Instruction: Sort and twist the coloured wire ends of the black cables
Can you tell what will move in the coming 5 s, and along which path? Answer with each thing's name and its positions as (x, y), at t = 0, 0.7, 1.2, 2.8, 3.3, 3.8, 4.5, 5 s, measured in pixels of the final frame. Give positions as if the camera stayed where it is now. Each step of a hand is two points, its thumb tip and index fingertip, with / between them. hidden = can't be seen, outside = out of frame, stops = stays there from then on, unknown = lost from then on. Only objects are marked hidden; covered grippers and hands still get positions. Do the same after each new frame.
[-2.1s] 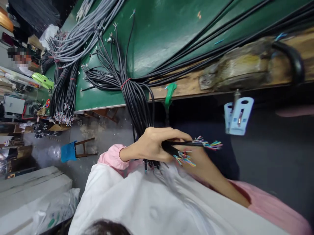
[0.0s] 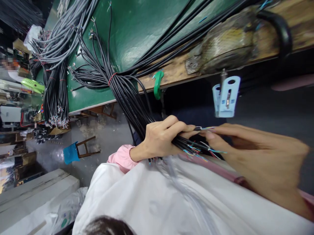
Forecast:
left hand: (197, 134)/(188, 130) (185, 140)/(202, 134) (189, 141)/(187, 138) (237, 136)/(200, 131) (213, 139)/(201, 135) (188, 138)/(197, 143) (183, 140)/(195, 133) (188, 136)/(192, 129)

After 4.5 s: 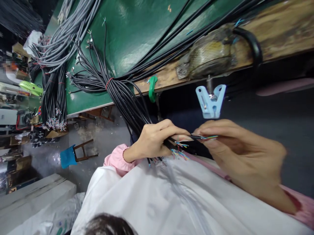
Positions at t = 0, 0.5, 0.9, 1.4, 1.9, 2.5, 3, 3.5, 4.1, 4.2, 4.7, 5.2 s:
left hand: (178, 141)/(188, 134) (181, 137)/(185, 130) (172, 133)/(181, 131) (181, 131)/(182, 130) (190, 134)/(183, 131) (185, 132)/(184, 131) (178, 140)/(195, 133) (172, 145)/(175, 149) (206, 135)/(191, 135) (210, 130)/(193, 132) (214, 125)/(197, 129) (186, 131)/(199, 131)
right hand: (194, 137)/(195, 136) (193, 125)/(197, 131) (192, 123)/(191, 128) (199, 131)/(210, 125) (194, 124)/(201, 121) (196, 127)/(194, 125) (185, 131)/(186, 137) (198, 131)/(193, 138) (221, 94)/(199, 107) (224, 86)/(189, 103) (230, 81)/(188, 105) (192, 146)/(192, 150)

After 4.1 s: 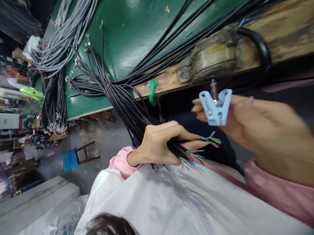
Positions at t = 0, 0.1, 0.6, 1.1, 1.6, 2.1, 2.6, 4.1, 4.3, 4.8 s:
left hand: (211, 144)/(195, 142) (216, 140)/(197, 139) (220, 135)/(202, 136) (190, 139)/(204, 137) (184, 139)/(193, 132) (182, 140)/(191, 132) (183, 139)/(187, 130) (193, 144)/(188, 140) (217, 144)/(192, 137) (226, 134)/(199, 131)
right hand: (227, 103)/(203, 113) (230, 95)/(192, 109) (236, 89)/(191, 111) (197, 155)/(198, 159) (200, 135)/(207, 137) (205, 134)/(210, 144) (203, 134)/(203, 136) (198, 133)/(204, 140) (225, 92)/(198, 106) unknown

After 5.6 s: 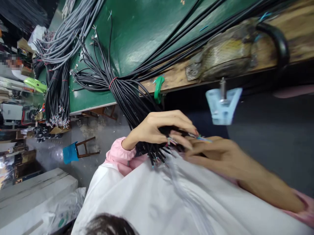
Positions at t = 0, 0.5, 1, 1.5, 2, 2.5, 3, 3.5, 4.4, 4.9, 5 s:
left hand: (188, 140)/(190, 136) (211, 144)/(195, 134) (208, 137)/(189, 131) (201, 132)/(197, 131) (210, 145)/(192, 139) (233, 142)/(200, 134) (210, 143)/(200, 137) (207, 138)/(198, 133) (197, 138)/(209, 131) (172, 144)/(187, 155) (176, 143)/(189, 153)
right hand: (181, 158)/(184, 163) (199, 136)/(205, 135) (207, 134)/(208, 144) (217, 129)/(212, 136) unknown

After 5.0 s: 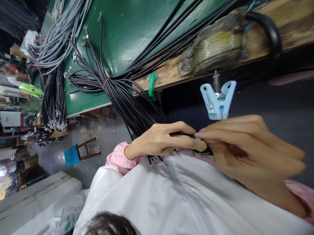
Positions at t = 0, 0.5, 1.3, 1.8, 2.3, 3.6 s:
left hand: (175, 141)/(189, 150) (205, 142)/(194, 140) (206, 139)/(199, 141) (226, 129)/(209, 127) (229, 126)/(207, 123) (170, 106)/(170, 98)
right hand: (205, 133)/(195, 145) (213, 134)/(203, 141) (214, 118)/(204, 128) (250, 74)/(202, 108) (261, 74)/(200, 110) (175, 161)/(182, 167)

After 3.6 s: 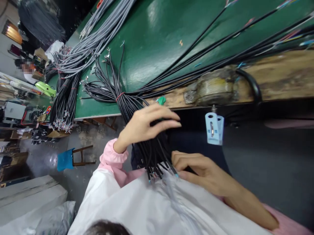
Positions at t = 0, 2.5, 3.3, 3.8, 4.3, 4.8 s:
black cable bundle with red band: (120, 97) (142, 96) (130, 95) (134, 90) stops
left hand: (178, 124)/(178, 118) (189, 193)/(191, 180) (157, 166)/(167, 162) (190, 169)/(200, 166) (191, 169)/(195, 155) (193, 170)/(198, 161)
right hand: (178, 173)/(182, 182) (102, 125)/(104, 123) (103, 132)/(105, 130) unknown

